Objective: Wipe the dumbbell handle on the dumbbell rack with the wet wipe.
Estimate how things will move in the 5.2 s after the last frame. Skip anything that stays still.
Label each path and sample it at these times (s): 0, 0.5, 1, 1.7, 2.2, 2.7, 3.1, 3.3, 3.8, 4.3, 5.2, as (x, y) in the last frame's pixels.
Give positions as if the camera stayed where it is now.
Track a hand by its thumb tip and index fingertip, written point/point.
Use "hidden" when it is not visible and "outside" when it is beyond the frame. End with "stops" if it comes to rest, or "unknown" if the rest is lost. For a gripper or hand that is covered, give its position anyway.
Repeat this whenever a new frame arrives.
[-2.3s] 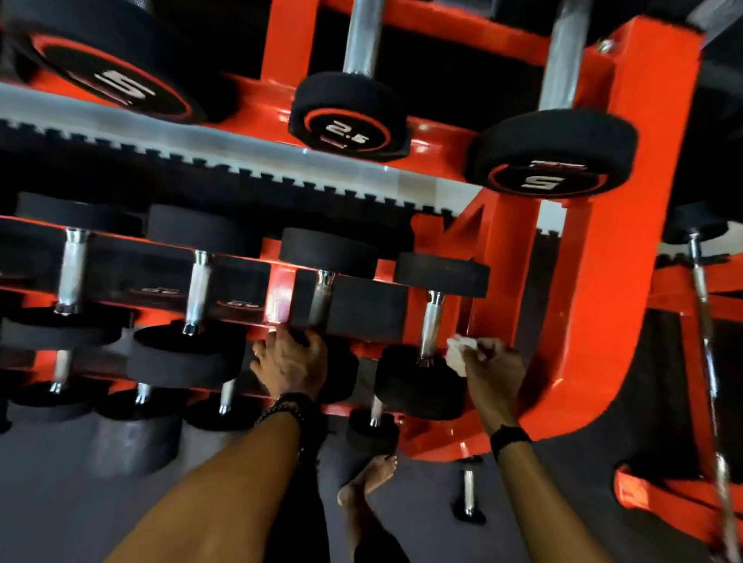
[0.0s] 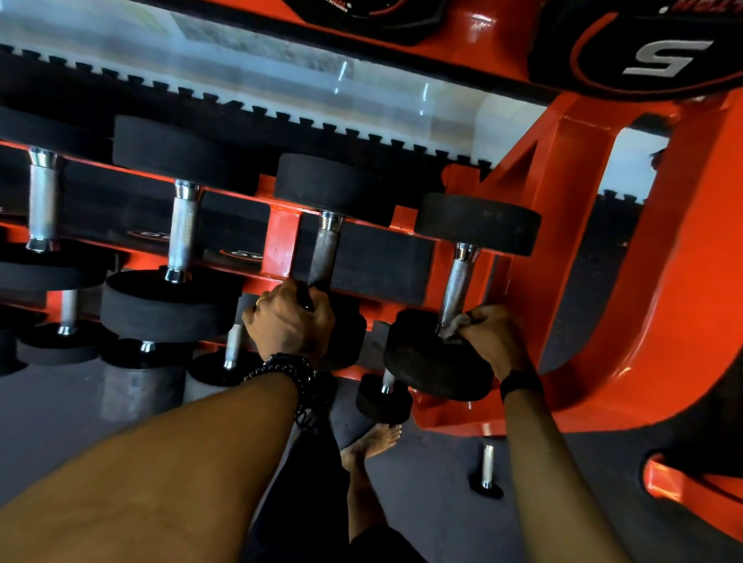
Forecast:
white wet wipe: hidden (468, 315) (454, 318) (473, 282) (469, 313) (442, 272) (446, 276) (430, 305) (462, 295) (476, 259) (475, 264)

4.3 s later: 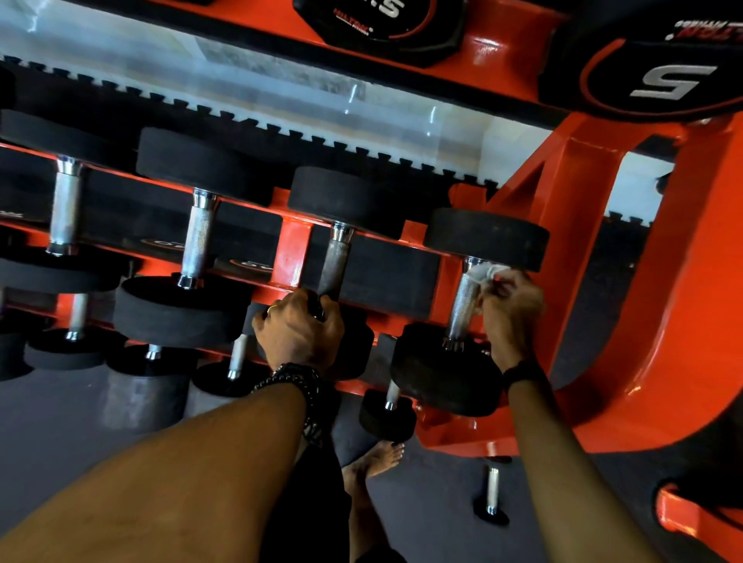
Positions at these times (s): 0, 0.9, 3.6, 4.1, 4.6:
white wet wipe: (484, 274) (484, 278) (455, 289) (465, 281) (476, 273)
right hand: (485, 285)/(477, 280) (455, 304)/(461, 285) (435, 266)/(446, 266) unknown

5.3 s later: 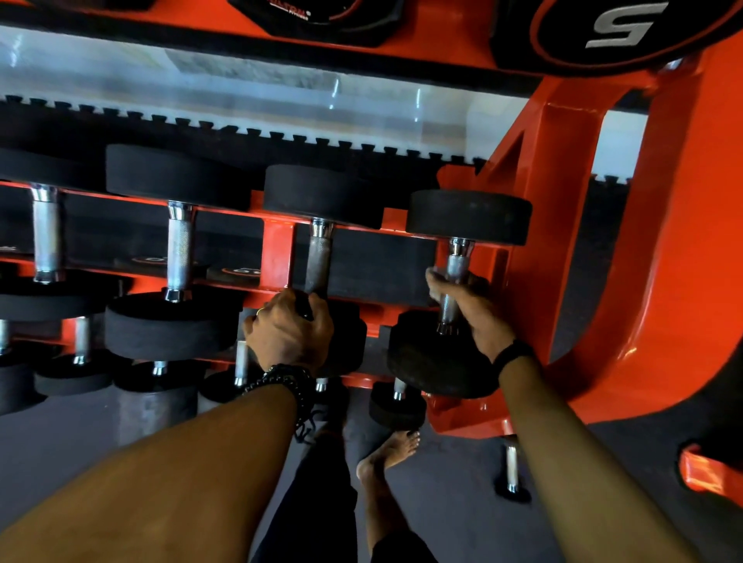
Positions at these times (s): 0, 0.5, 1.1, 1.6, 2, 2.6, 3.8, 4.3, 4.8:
white wet wipe: (439, 279) (437, 293) (440, 272) (469, 298) (440, 302) (474, 261) (471, 273) (444, 289) (412, 307)
right hand: (419, 283)/(424, 281) (434, 281)/(434, 282) (448, 296)/(445, 279) (460, 306)/(449, 296) (432, 310)/(434, 305) (461, 280)/(452, 263) (460, 289)/(451, 284) unknown

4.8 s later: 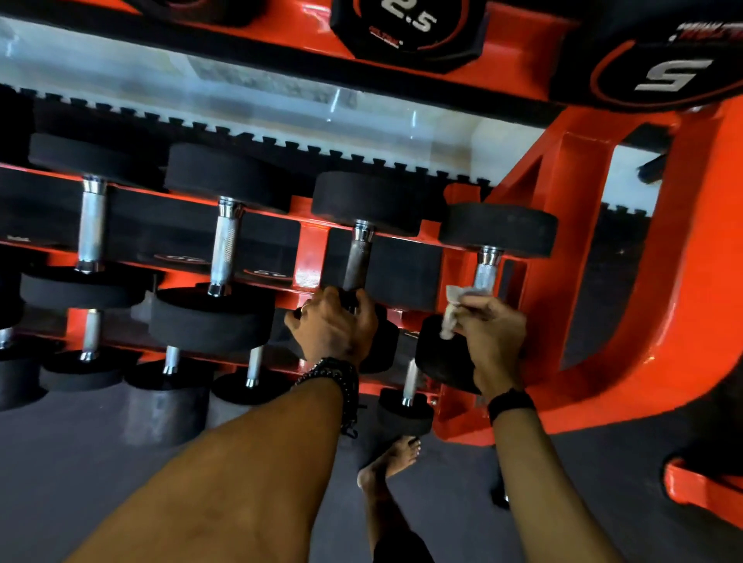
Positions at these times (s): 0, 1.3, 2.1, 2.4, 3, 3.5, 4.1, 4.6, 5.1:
white wet wipe: (456, 308) (326, 284) (320, 277) (319, 284) (318, 285) (331, 307) (341, 300) (341, 285) (340, 278)
left hand: (361, 292)/(345, 309) (194, 269)/(199, 288) (199, 268)/(189, 280) (200, 269)/(194, 285) (201, 269)/(197, 297) (201, 270)/(196, 293) (200, 267)/(188, 285) (199, 269)/(195, 291) (198, 268)/(194, 291)
right hand: (439, 314)/(442, 302) (326, 261)/(326, 281) (315, 260)/(324, 268) (320, 267)/(325, 276) (318, 267)/(325, 280) (324, 303)/(327, 295) (352, 306)/(356, 304) (349, 282)/(354, 275) (350, 277)/(347, 272)

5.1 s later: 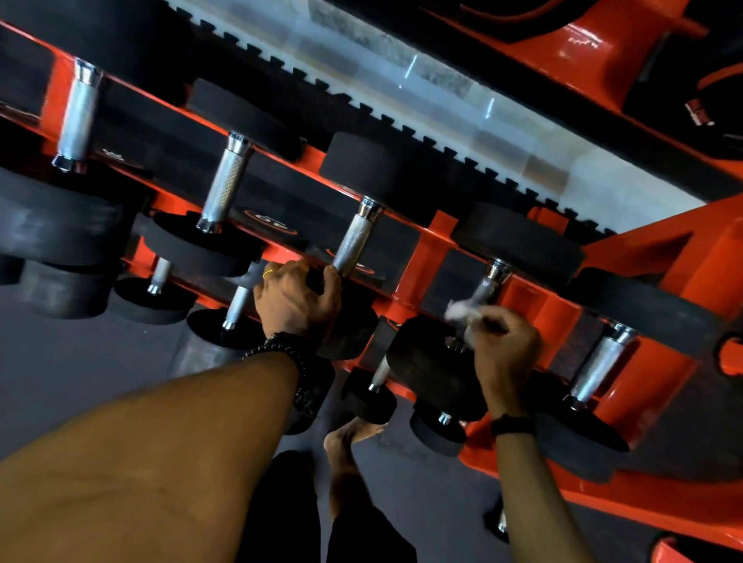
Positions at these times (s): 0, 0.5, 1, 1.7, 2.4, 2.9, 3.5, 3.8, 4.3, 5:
white wet wipe: (462, 312) (498, 288) (509, 286) (473, 281) (438, 319) (479, 291) (477, 332) (481, 318) (482, 344) (494, 310)
right hand: (473, 315)/(472, 309) (499, 291)/(490, 297) (485, 326)/(482, 311) (477, 300)/(465, 294) (428, 325)/(452, 310) (485, 312)/(488, 305) (476, 326)/(481, 326) (481, 325)/(473, 320) (479, 320)/(467, 318) (466, 346)/(458, 323)

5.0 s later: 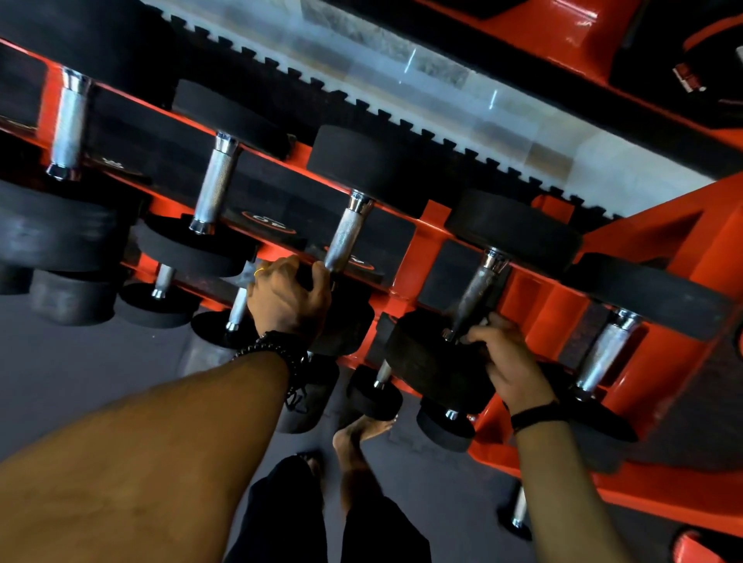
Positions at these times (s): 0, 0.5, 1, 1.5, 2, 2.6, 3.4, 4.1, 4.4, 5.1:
white wet wipe: (490, 299) (497, 274) (476, 263) (470, 276) (470, 270) (494, 267) (487, 278) (479, 272) (474, 264) (472, 296)
right hand: (464, 337)/(455, 314) (465, 300)/(474, 272) (472, 278)/(471, 265) (456, 256)/(464, 251) (485, 258)/(498, 265) (465, 272)/(471, 266) (440, 274)/(463, 275) (452, 283)/(458, 277) (469, 255)/(471, 257) (480, 298)/(474, 292)

